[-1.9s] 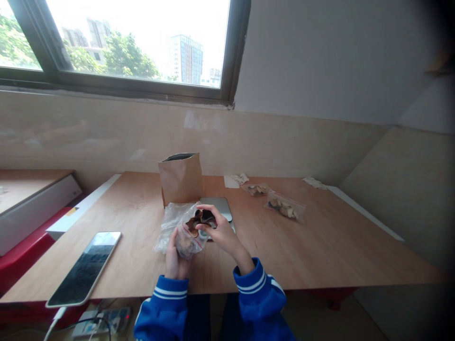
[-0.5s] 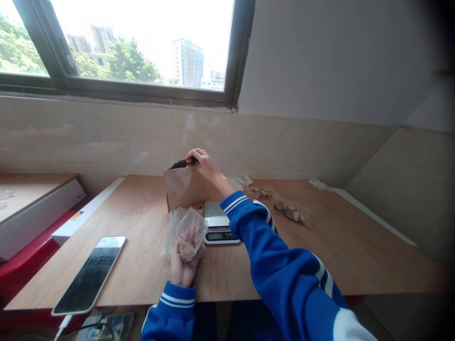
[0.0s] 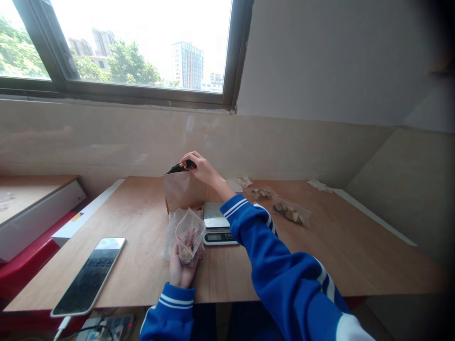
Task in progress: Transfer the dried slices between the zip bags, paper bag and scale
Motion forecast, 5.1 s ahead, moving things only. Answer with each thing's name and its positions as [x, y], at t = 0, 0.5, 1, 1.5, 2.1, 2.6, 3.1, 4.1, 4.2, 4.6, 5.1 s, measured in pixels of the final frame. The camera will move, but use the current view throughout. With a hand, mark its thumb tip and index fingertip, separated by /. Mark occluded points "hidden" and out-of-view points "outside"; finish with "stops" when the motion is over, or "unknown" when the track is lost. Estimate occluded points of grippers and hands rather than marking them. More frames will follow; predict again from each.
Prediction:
clear zip bag with red seal: [189, 236] [189, 236] [189, 235] [189, 236] [189, 235] [189, 235] [190, 232] [197, 224] [198, 223] [197, 224] [193, 225]
small bunch of dried slices: [185, 254] [186, 255] [185, 254] [185, 255] [185, 255] [185, 255] [187, 249] [194, 244] [194, 243] [194, 239] [191, 236]
left hand: [182, 241]/[187, 230] [182, 240]/[188, 230] [183, 240]/[187, 230] [183, 240]/[187, 230] [183, 240]/[188, 230] [183, 240]/[187, 230] [178, 238]/[187, 224] [191, 244]/[191, 226] [191, 242]/[190, 226] [193, 242]/[190, 226] [185, 239]/[187, 224]
right hand: [190, 166]/[183, 165] [191, 157]/[190, 156] [187, 156]/[188, 157] [183, 167]/[183, 163] [188, 164]/[188, 161] [183, 172]/[184, 168] [182, 172]/[183, 167] [202, 246]/[194, 237] [203, 250]/[189, 236] [201, 248]/[190, 235] [197, 246]/[193, 232]

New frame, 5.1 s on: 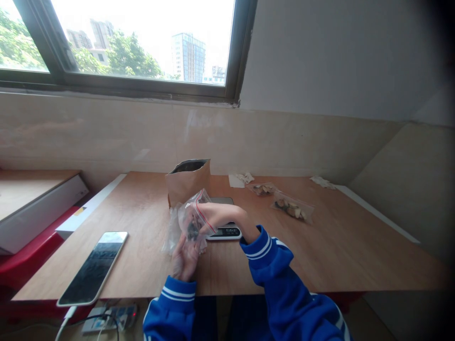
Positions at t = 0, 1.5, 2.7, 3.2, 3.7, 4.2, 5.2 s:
clear zip bag with red seal: [195, 220] [188, 232] [187, 233] [197, 237] [210, 235] [219, 234] [214, 246]
small bunch of dried slices: [193, 230] [192, 155] hidden hidden hidden hidden hidden
left hand: [187, 234]/[188, 219] [174, 230]/[185, 217] [175, 231]/[185, 217] [173, 233]/[195, 219] [198, 229]/[201, 221] [208, 243]/[210, 236] [197, 223]/[199, 219]
right hand: [199, 240]/[194, 227] [191, 160]/[188, 152] [197, 166]/[196, 167] [198, 208]/[202, 215] [215, 206]/[213, 215] [238, 207]/[231, 210] [232, 216]/[224, 220]

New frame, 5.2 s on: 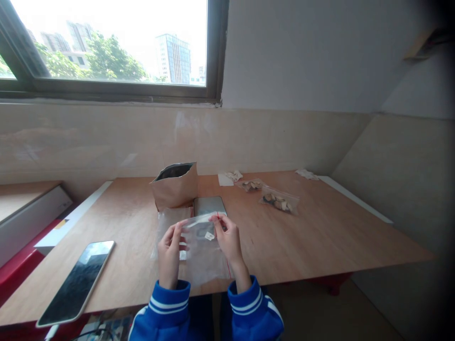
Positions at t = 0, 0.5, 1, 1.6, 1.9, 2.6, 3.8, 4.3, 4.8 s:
clear zip bag with red seal: [204, 247] [201, 235] [173, 235] [173, 232] [173, 231] [170, 236] stops
clear zip bag with red seal: [279, 202] [279, 202] [277, 198] [272, 207] [242, 217] [213, 238] [214, 235] [222, 231] [205, 232]
handful of brown and cream dried slices: hidden hidden hidden hidden [243, 207] [213, 223] [213, 229] [220, 225] [199, 229]
left hand: [183, 226]/[186, 222] [180, 233]/[180, 230] [159, 237]/[152, 233] [185, 232]/[178, 219] [179, 230]/[170, 219] [203, 235]/[202, 249] [194, 229]/[193, 242] [196, 227]/[203, 234] [192, 224]/[204, 219]
right hand: [217, 216]/[212, 220] [233, 214]/[231, 209] [273, 202]/[277, 198] [283, 207]/[281, 205] [254, 214]/[254, 213] [221, 223]/[217, 224] [233, 223]/[238, 238] [248, 220]/[239, 232] [234, 224]/[232, 223]

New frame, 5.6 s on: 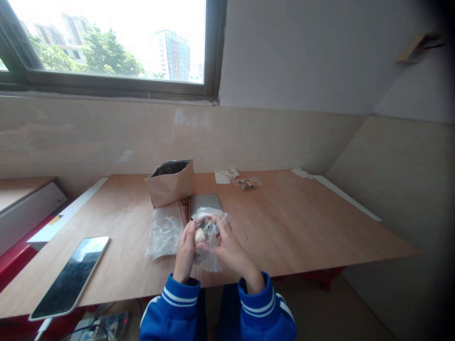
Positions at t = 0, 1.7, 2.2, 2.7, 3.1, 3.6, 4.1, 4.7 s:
clear zip bag with red seal: [208, 238] hidden [174, 228] [173, 227] [172, 227] [173, 227] [176, 226] [184, 223]
handful of brown and cream dried slices: [202, 232] [205, 186] [168, 154] [170, 160] [170, 165] hidden hidden hidden
small bunch of cream and brown dried slices: hidden hidden [175, 239] [174, 237] [173, 236] [173, 237] [178, 236] [183, 232]
right hand: [199, 246]/[205, 216] [201, 190]/[215, 176] [162, 160]/[168, 144] [163, 167]/[168, 149] [164, 174]/[166, 157] [174, 172]/[173, 173] [179, 218]/[173, 214] [177, 226]/[178, 214]

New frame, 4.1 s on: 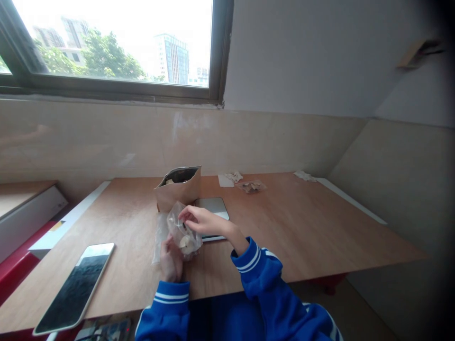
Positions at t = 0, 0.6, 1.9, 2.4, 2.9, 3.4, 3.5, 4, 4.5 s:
clear zip bag with red seal: [184, 231] [192, 228] [191, 223] [187, 227] stops
small bunch of cream and brown dried slices: [186, 242] [191, 237] [189, 230] [201, 213] [187, 163] [185, 171] hidden hidden hidden
left hand: [174, 235]/[181, 224] [187, 242]/[180, 223] [186, 236]/[181, 238] [180, 234]/[178, 233] stops
right hand: [188, 223]/[182, 220] [186, 232]/[186, 219] [193, 228]/[189, 223] [201, 215]/[199, 209] [184, 170]/[185, 159] [182, 176]/[179, 169] [182, 177]/[183, 178] [185, 164]/[179, 162] [203, 179]/[202, 177]

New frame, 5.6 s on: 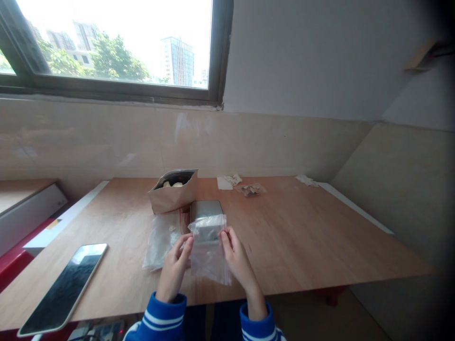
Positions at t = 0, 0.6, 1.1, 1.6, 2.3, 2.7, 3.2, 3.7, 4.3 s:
clear zip bag with red seal: [209, 249] [201, 251] [197, 260] [205, 243] [168, 243] [169, 242] [167, 238] [167, 242] [167, 242]
small zip bag of dried slices: [251, 190] [251, 190] [251, 190] [251, 190] [251, 190] [251, 190] [248, 201] [232, 247] [211, 234]
left hand: [194, 241]/[196, 237] [187, 236]/[186, 235] [170, 235]/[172, 243] [193, 245]/[190, 247] [150, 244]/[143, 240] [164, 242]/[168, 233] [173, 239]/[171, 229] [217, 253]/[216, 252] [219, 254]/[216, 256]
right hand: [223, 234]/[219, 238] [208, 245]/[208, 250] [208, 247]/[205, 255] [219, 232]/[215, 237] [245, 206]/[245, 195] [244, 205]/[247, 194] [251, 204]/[251, 204] [250, 227]/[246, 228] [212, 240]/[214, 254]

